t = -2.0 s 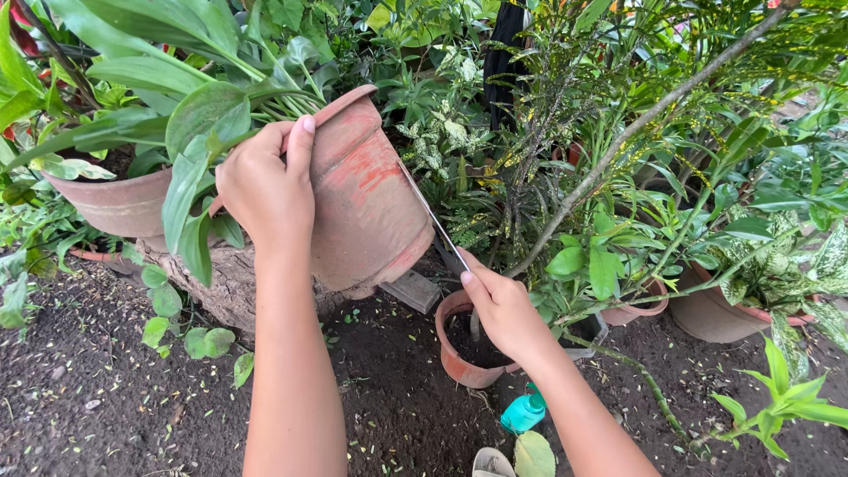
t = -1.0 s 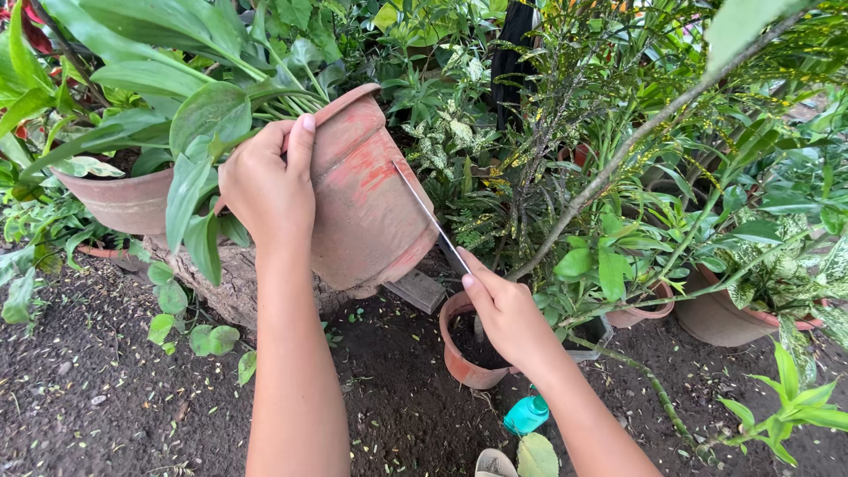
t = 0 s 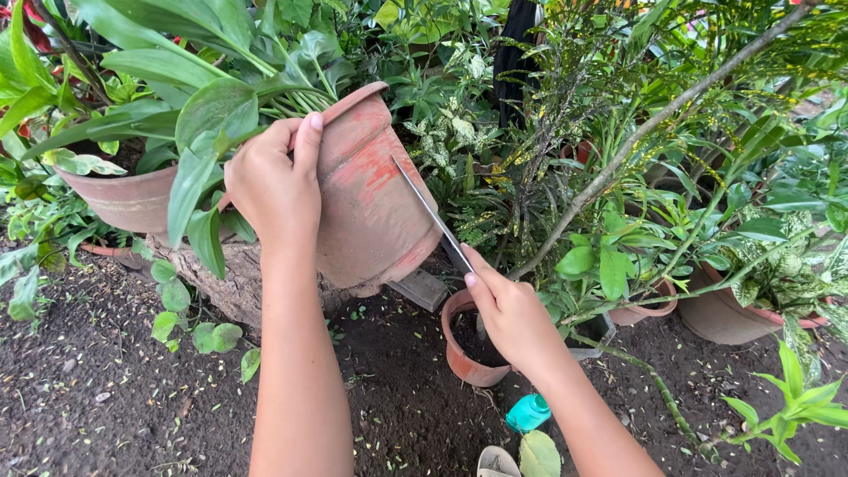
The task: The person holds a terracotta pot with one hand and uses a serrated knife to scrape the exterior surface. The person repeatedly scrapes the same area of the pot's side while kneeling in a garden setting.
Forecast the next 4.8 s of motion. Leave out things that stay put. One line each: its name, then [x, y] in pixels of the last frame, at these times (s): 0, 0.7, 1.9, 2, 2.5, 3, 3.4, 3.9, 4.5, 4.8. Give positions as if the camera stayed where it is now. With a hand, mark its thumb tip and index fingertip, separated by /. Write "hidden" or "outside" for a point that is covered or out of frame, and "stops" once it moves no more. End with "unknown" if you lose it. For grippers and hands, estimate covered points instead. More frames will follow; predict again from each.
serrated knife with black handle: [453, 244] [450, 244] [436, 266] [444, 255] [443, 267] [446, 268] [460, 267] [451, 272] [452, 274] [467, 273]
left hand: [315, 116]/[306, 125] [317, 116]/[308, 126] [315, 116]/[305, 122] [315, 116]/[303, 121] [321, 115]/[309, 123] [318, 110]/[308, 121] [319, 111]/[310, 122] [322, 110]/[313, 121] [333, 109]/[321, 123] [340, 109]/[328, 123]
right hand: [471, 277]/[466, 244] [467, 274]/[460, 243] [465, 288]/[457, 255] [466, 287]/[456, 257] [459, 299]/[447, 268] [466, 302]/[458, 269] [479, 301]/[472, 271] [474, 311]/[466, 277] [470, 307]/[463, 270] [482, 304]/[478, 271]

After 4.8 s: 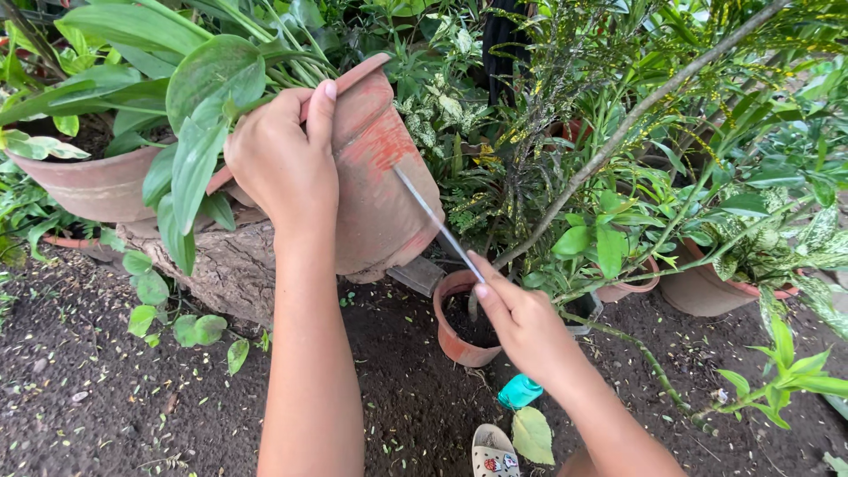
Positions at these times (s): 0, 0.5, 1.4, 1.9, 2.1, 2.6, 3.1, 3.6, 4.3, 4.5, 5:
serrated knife with black handle: [464, 256] [467, 250] [493, 264] [490, 258] [486, 264] [489, 254] [487, 262] [492, 259] [499, 263] [495, 271] [493, 272]
right hand: [481, 287]/[474, 253] [484, 281]/[475, 247] [504, 247]/[499, 279] [495, 240]/[505, 269] [493, 248]/[509, 277] [493, 236]/[508, 268] [494, 249]/[515, 279] [497, 244]/[517, 276] [502, 250]/[522, 276] [502, 257]/[515, 280] [499, 258]/[516, 284]

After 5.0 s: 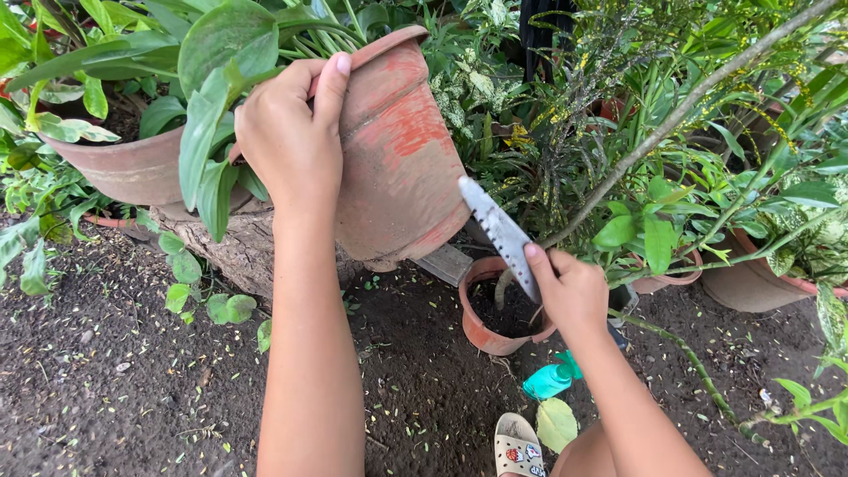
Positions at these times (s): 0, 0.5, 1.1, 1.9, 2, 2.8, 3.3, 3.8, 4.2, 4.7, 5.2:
left hand: [342, 57]/[328, 68] [340, 54]/[328, 65] [340, 56]/[325, 66] [349, 57]/[334, 69] [351, 57]/[334, 70] stops
right hand: [528, 247]/[545, 276] [524, 252]/[550, 283] [516, 258]/[541, 282] [543, 250]/[568, 276] [544, 250]/[569, 276] [541, 247]/[572, 278] [528, 265]/[561, 291] [535, 242]/[564, 275] [523, 259]/[555, 291] [533, 245]/[564, 280] [527, 251]/[555, 282]

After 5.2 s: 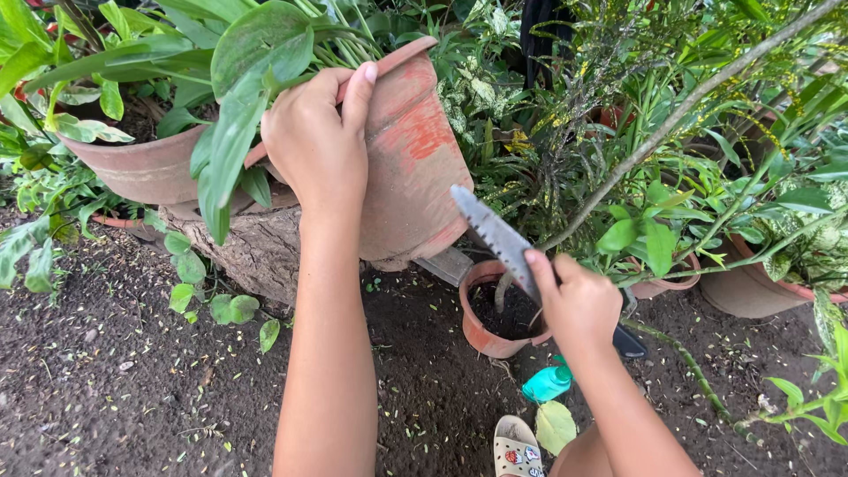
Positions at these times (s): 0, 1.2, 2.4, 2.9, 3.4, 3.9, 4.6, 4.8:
serrated knife with black handle: [525, 266] [532, 267] [524, 268] [520, 271] [524, 267] [521, 268] [515, 263] [508, 273]
left hand: [369, 69]/[351, 83] [368, 70]/[350, 85] [365, 66]/[347, 78] [367, 67]/[351, 80] [367, 67]/[349, 79] [366, 70]/[350, 82] [342, 64]/[329, 79] [341, 66]/[330, 81]
right hand: [530, 254]/[557, 284] [536, 254]/[565, 287] [530, 256]/[557, 287] [527, 258]/[556, 290] [530, 256]/[560, 286] [526, 257]/[554, 287] [524, 284]/[526, 266] [522, 298]/[526, 277]

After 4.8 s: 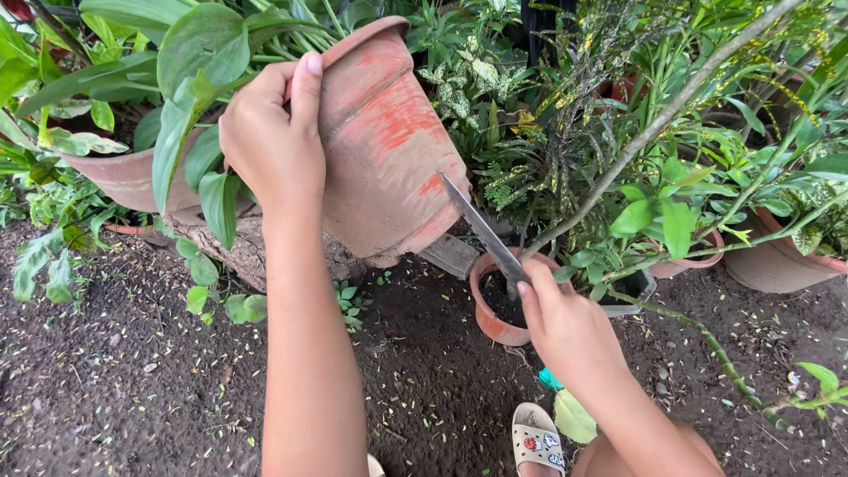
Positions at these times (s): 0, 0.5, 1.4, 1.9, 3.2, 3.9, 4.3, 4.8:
serrated knife with black handle: [509, 262] [533, 273] [530, 273] [514, 266] [510, 269] [508, 272] [515, 258] [512, 265]
left hand: [310, 56]/[303, 72] [314, 55]/[303, 74] [308, 56]/[300, 64] [315, 58]/[296, 88] [309, 58]/[303, 70] stops
right hand: [524, 289]/[528, 266] [537, 305]/[534, 256] [542, 298]/[542, 270] [535, 320]/[522, 256] [527, 316]/[516, 260] [527, 318]/[514, 262] [530, 299]/[519, 247] [526, 305]/[514, 251]

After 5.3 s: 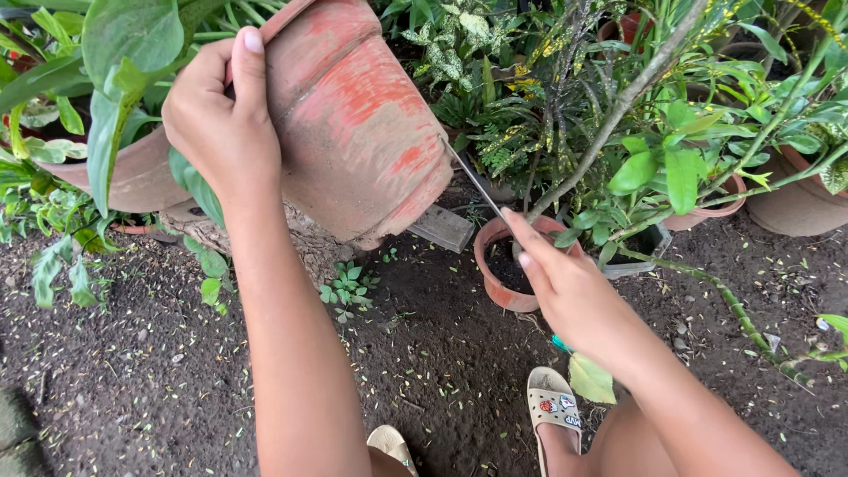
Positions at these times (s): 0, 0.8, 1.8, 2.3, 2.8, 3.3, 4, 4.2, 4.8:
serrated knife with black handle: [510, 224] [513, 233] [513, 237] [499, 255] [500, 243] [500, 236] [505, 239] [493, 242] [485, 241]
left hand: [247, 32]/[246, 50] [229, 49]/[240, 67] [226, 48]/[238, 65] [235, 45]/[246, 63] [236, 41]/[246, 58] stops
right hand: [522, 257]/[506, 204] [528, 268]/[507, 218] [524, 269]/[509, 214] [518, 291]/[504, 242] [519, 282]/[507, 230] [517, 272]/[503, 219] [517, 268]/[503, 215] [509, 284]/[499, 230] [506, 277]/[493, 224]

